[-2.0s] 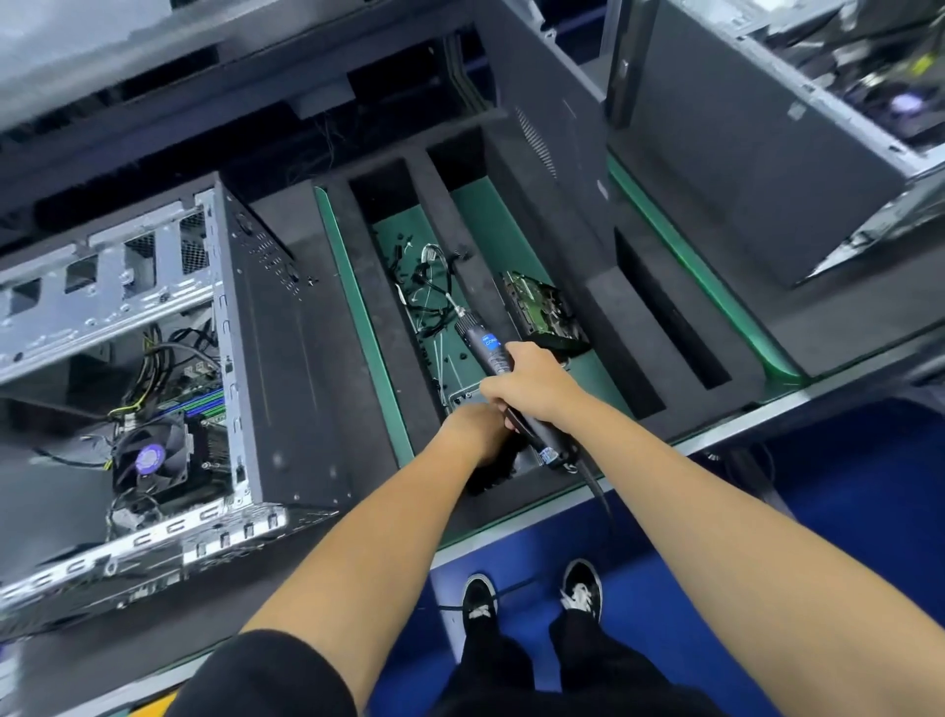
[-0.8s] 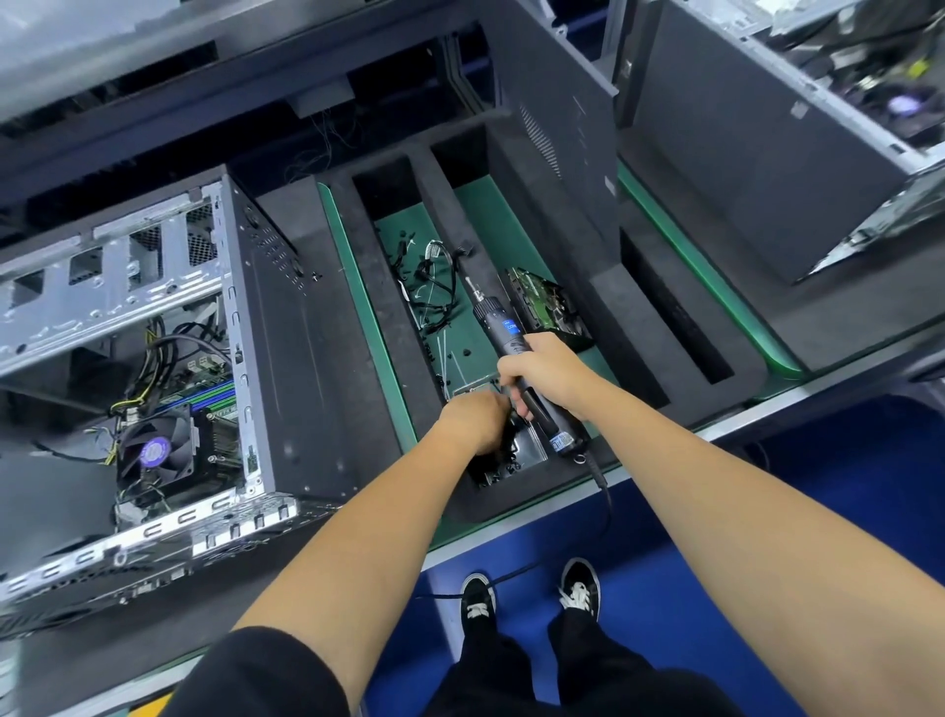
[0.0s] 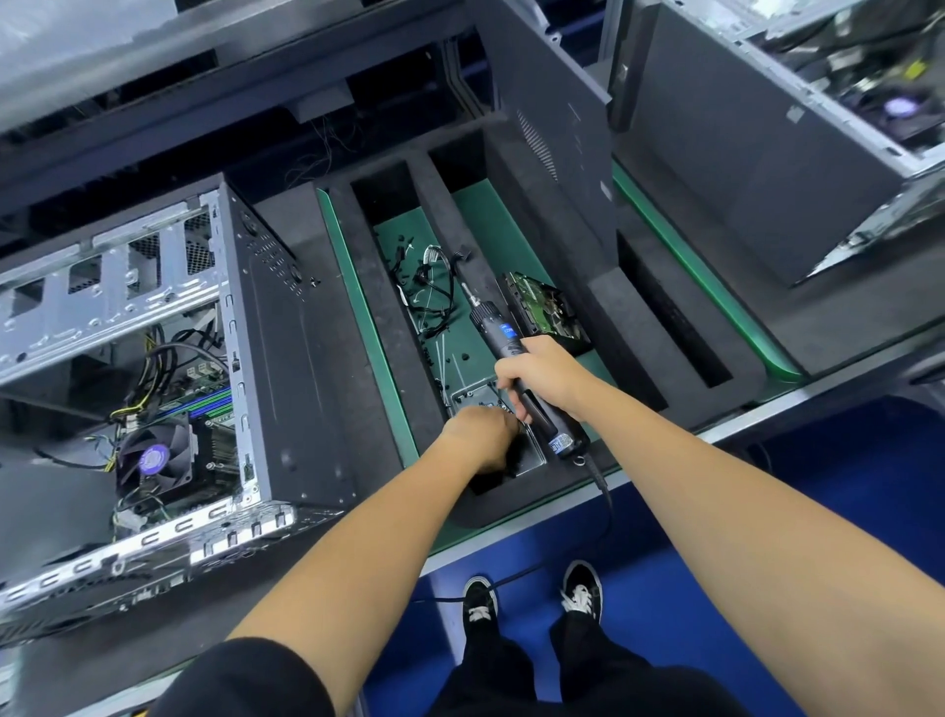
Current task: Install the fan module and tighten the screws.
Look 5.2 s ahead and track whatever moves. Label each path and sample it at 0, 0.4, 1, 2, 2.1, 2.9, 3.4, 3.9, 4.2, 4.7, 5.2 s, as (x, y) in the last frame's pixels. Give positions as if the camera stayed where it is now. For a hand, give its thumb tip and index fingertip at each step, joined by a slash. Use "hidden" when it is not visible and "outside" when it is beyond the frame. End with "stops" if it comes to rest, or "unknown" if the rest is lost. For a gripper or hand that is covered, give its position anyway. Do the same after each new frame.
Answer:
black corded electric screwdriver: (527, 380) (525, 377) (526, 376) (286, 461) (216, 514) outside outside outside outside outside outside
left hand: (494, 440)/(500, 426) (492, 412)/(502, 411) (488, 394)/(491, 401) (205, 293)/(193, 287) (136, 329)/(116, 321) outside (127, 641)/(132, 652) (168, 613)/(164, 622) (168, 605)/(162, 613) (167, 601)/(165, 609) (160, 613)/(167, 608)
right hand: (503, 384)/(513, 380) (502, 385)/(513, 379) (503, 385)/(511, 382) (248, 480)/(261, 446) (178, 535)/(189, 505) outside outside outside outside outside outside

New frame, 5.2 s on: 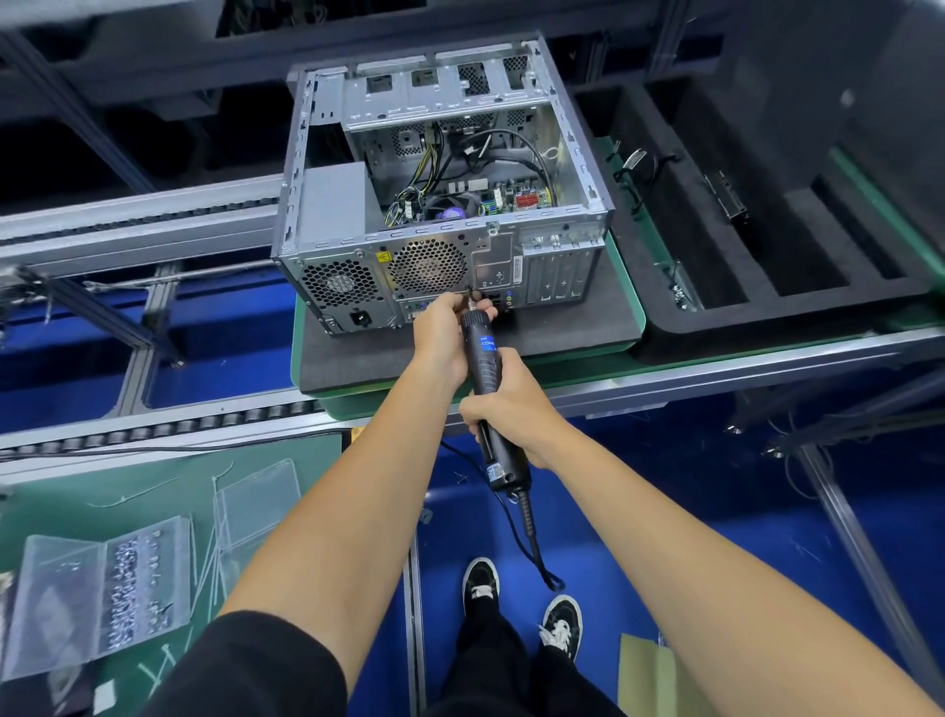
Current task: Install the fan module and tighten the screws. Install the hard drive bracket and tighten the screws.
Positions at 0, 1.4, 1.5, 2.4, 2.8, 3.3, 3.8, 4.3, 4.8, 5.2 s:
black corded electric screwdriver: (493, 399) (586, 177) (616, 155) (793, 142) (802, 127) (754, 26) (600, 42) (578, 79) (575, 71) (567, 77)
hard drive with green circuit board: (725, 197) (725, 197) (725, 197) (725, 197) (748, 199) outside (496, 64) (487, 114) (492, 119) (502, 144)
left hand: (469, 299)/(479, 294) (524, 66)/(532, 80) (553, 49)/(561, 61) (721, 170)/(695, 168) (732, 177)/(746, 179) outside (453, 24)/(461, 37) (429, 47)/(452, 82) (438, 64)/(461, 94) (477, 129)/(480, 146)
right hand: (465, 416)/(475, 372) (544, 171)/(544, 137) (572, 144)/(579, 115) (767, 136)/(779, 120) (782, 123)/(786, 112) outside (549, 35)/(563, 36) (536, 88)/(542, 81) (531, 80)/(539, 70) (524, 92)/(533, 78)

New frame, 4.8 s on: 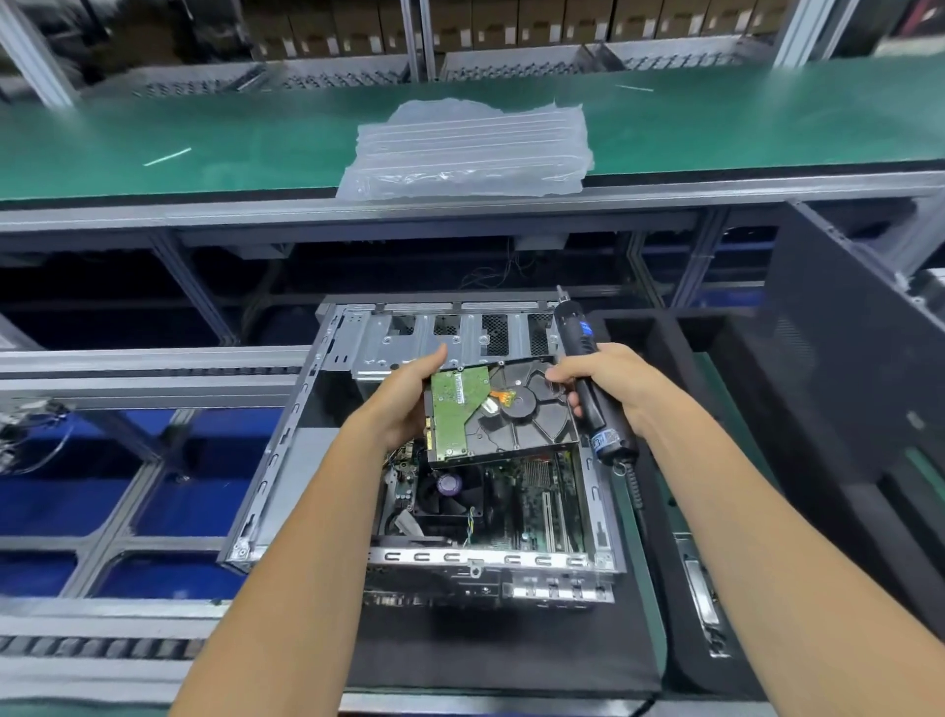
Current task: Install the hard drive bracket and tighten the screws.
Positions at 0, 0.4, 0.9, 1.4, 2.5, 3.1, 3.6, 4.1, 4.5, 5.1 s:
black corded electric screwdriver: (594, 380) (585, 381) (582, 366) (583, 363) (575, 356) (576, 358) (580, 358) (774, 449) (785, 528) (770, 506)
hard drive with green circuit board: (501, 409) (506, 441) (483, 443) (505, 431) (526, 402) (506, 378) (517, 371) stops
left hand: (451, 349)/(473, 374) (479, 432)/(484, 432) (471, 431)/(473, 437) (495, 428)/(503, 428) (521, 392)/(527, 387) (516, 394)/(503, 401) (541, 381)/(523, 416) (738, 392)/(732, 415) (697, 519)/(693, 512) (684, 513)/(692, 498)
right hand: (546, 381)/(555, 370) (537, 389)/(549, 372) (538, 354)/(551, 358) (539, 350)/(548, 356) (535, 346)/(539, 350) (538, 343)/(542, 348) (541, 343)/(547, 350) (736, 422)/(746, 434) (752, 518)/(758, 512) (739, 496)/(747, 489)

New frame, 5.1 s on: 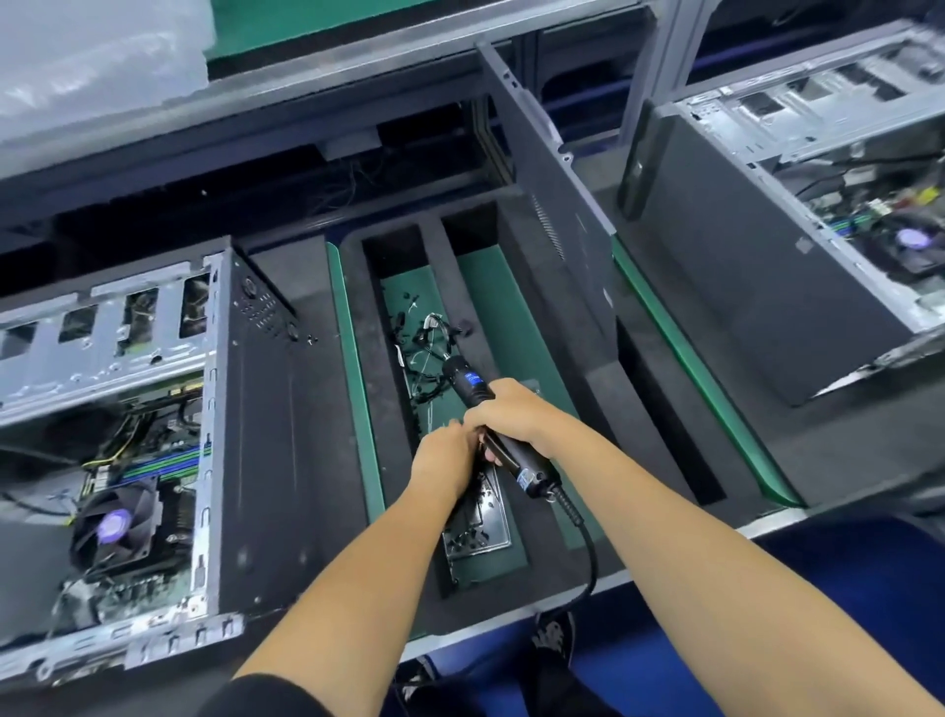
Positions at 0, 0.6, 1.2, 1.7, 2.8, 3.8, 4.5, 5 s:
black corded electric screwdriver: (501, 426) (501, 424) (502, 426) (408, 294) (21, 147) outside outside outside
silver metal plate holding screws: (477, 512) (474, 490) stops
left hand: (451, 444)/(466, 423) (450, 444)/(465, 424) (455, 426)/(464, 425) (324, 245)/(335, 257) (73, 337)/(70, 333) (51, 323)/(61, 333) (28, 320)/(38, 328) (121, 402)/(148, 404)
right hand: (468, 426)/(479, 414) (469, 425)/(480, 416) (469, 424)/(479, 419) (359, 255)/(329, 265) outside outside outside outside

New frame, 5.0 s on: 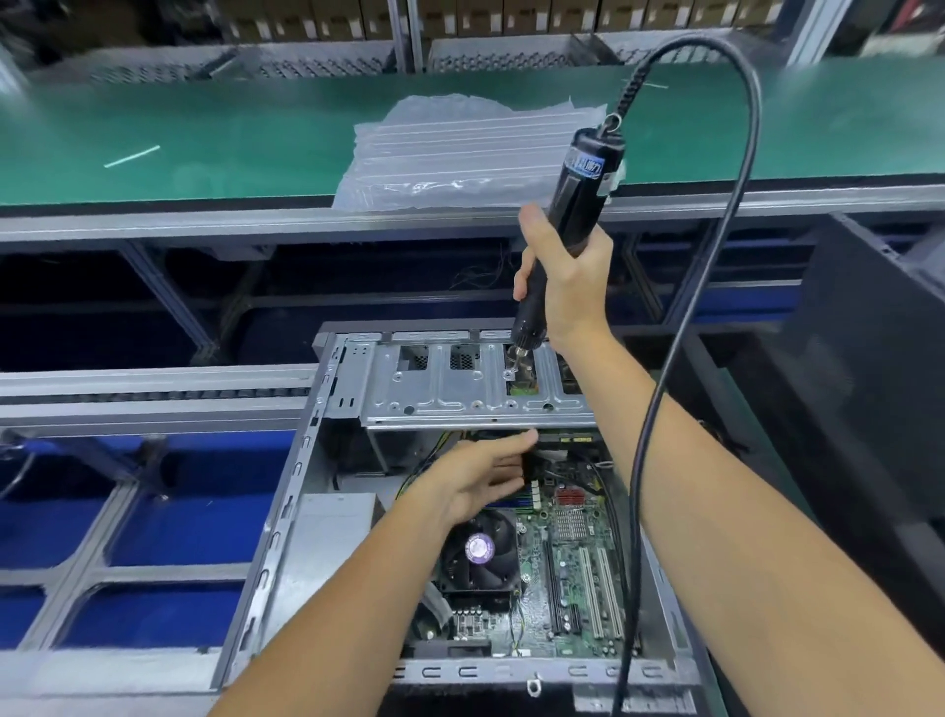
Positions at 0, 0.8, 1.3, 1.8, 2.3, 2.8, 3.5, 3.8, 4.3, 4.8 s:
black corded electric screwdriver: (565, 241) (556, 246) (533, 250) (524, 251) (520, 251) (512, 255) (760, 238) outside (877, 465) (846, 464)
left hand: (538, 437)/(532, 442) (544, 442)/(550, 430) (543, 446)/(544, 433) (542, 446)/(540, 435) (541, 443)/(537, 429) (542, 444)/(539, 432) (568, 401)/(558, 429) (750, 443)/(739, 440) (727, 539)/(725, 531) (736, 558)/(735, 562)
right hand: (520, 207)/(530, 235) (512, 219)/(525, 244) (490, 233)/(507, 256) (482, 243)/(491, 263) (478, 241)/(493, 266) (469, 250)/(487, 277) (717, 185)/(713, 222) outside/(916, 336) (843, 432)/(855, 471) (822, 432)/(821, 465)

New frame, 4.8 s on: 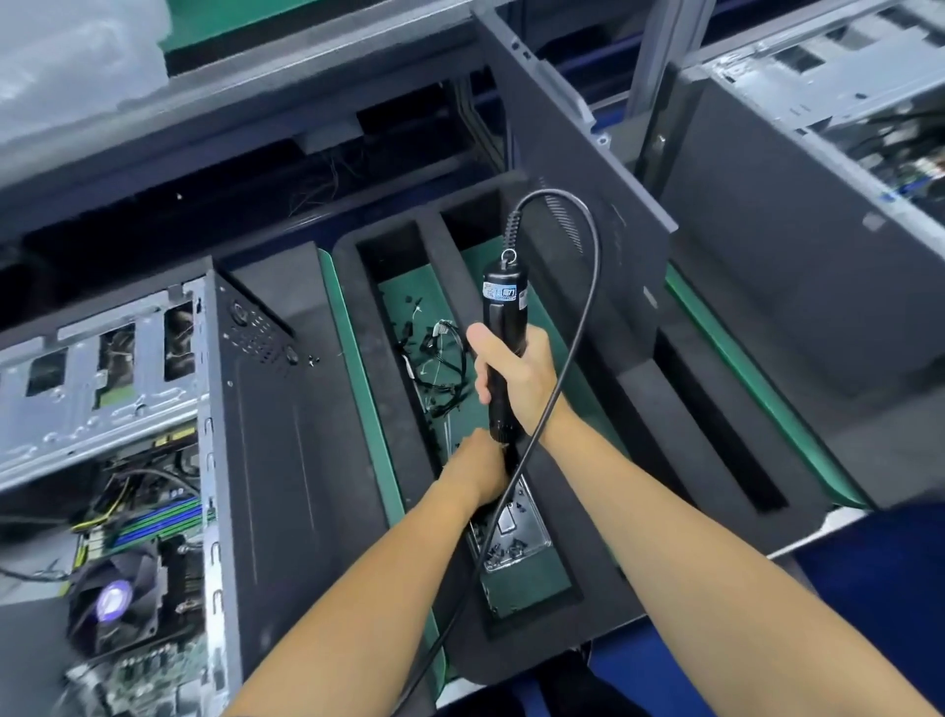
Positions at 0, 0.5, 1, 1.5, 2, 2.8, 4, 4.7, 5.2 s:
black corded electric screwdriver: (505, 353) (516, 349) (517, 284) outside outside outside outside outside outside
left hand: (490, 460)/(493, 462) (484, 466)/(495, 465) (468, 388)/(484, 395) (103, 309)/(95, 293) outside outside (4, 414)/outside (115, 484)/(142, 490) (127, 462)/(139, 453)
right hand: (467, 327)/(487, 361) (477, 319)/(495, 362) (469, 234)/(488, 293) unknown

